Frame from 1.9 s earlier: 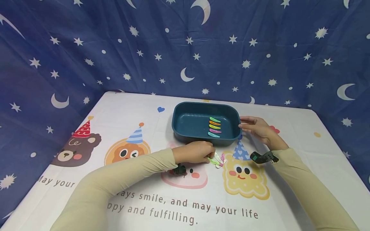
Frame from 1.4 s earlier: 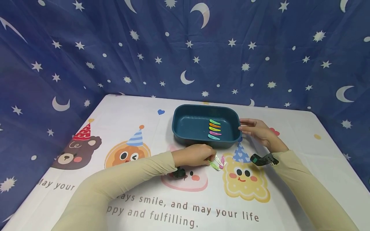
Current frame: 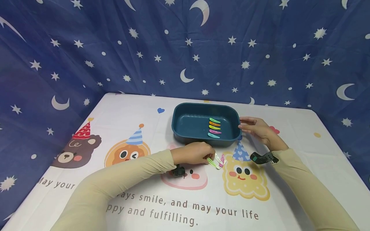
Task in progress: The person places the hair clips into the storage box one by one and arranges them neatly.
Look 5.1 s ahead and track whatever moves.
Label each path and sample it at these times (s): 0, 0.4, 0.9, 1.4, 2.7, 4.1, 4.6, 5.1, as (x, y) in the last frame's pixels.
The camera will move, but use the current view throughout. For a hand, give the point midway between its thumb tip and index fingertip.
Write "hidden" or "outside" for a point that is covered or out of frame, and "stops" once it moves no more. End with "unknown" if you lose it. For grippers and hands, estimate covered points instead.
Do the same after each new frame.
light green hair clip: (212, 163) (212, 163) (210, 159) (207, 138) (201, 111) (200, 119) stops
left hand: (210, 162) (209, 162) (206, 158) (203, 139) (198, 111) (196, 119) stops

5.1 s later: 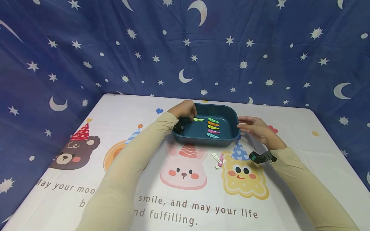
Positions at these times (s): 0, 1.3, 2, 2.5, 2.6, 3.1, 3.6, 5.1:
left hand: (194, 119) (203, 120) (218, 144) (220, 154) (219, 155) (217, 158) (216, 158) (213, 158)

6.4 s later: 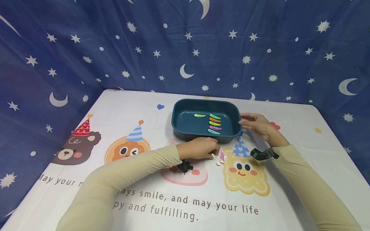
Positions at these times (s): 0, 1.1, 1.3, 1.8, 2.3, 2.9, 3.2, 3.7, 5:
white hair clip: (217, 158) (220, 153) (220, 144) (211, 117) (204, 110) (202, 116) (201, 118) stops
left hand: (214, 158) (215, 152) (214, 144) (206, 119) (199, 112) (197, 116) (196, 118) stops

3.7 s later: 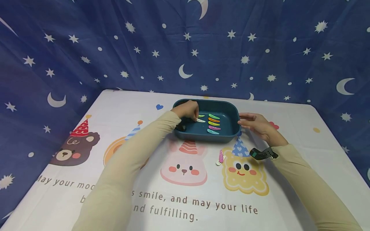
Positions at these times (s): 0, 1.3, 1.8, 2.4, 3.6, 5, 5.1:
left hand: (196, 120) (193, 119) (196, 115) (202, 114) (221, 151) (218, 162) (218, 161)

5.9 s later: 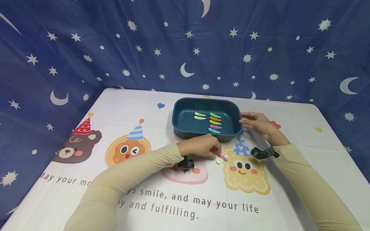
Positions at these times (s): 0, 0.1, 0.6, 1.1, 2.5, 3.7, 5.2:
pink hair clip: (223, 157) (223, 157) (222, 156) (221, 157) (220, 159) (221, 158) (207, 113)
left hand: (217, 158) (218, 157) (219, 156) (218, 156) (217, 156) (218, 157) (204, 114)

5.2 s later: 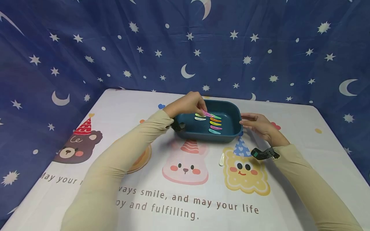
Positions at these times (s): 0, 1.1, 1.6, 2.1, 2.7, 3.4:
pink hair clip: (208, 114) (202, 119) (201, 121) stops
left hand: (205, 115) (199, 118) (197, 121) (195, 122) (197, 119) (207, 120)

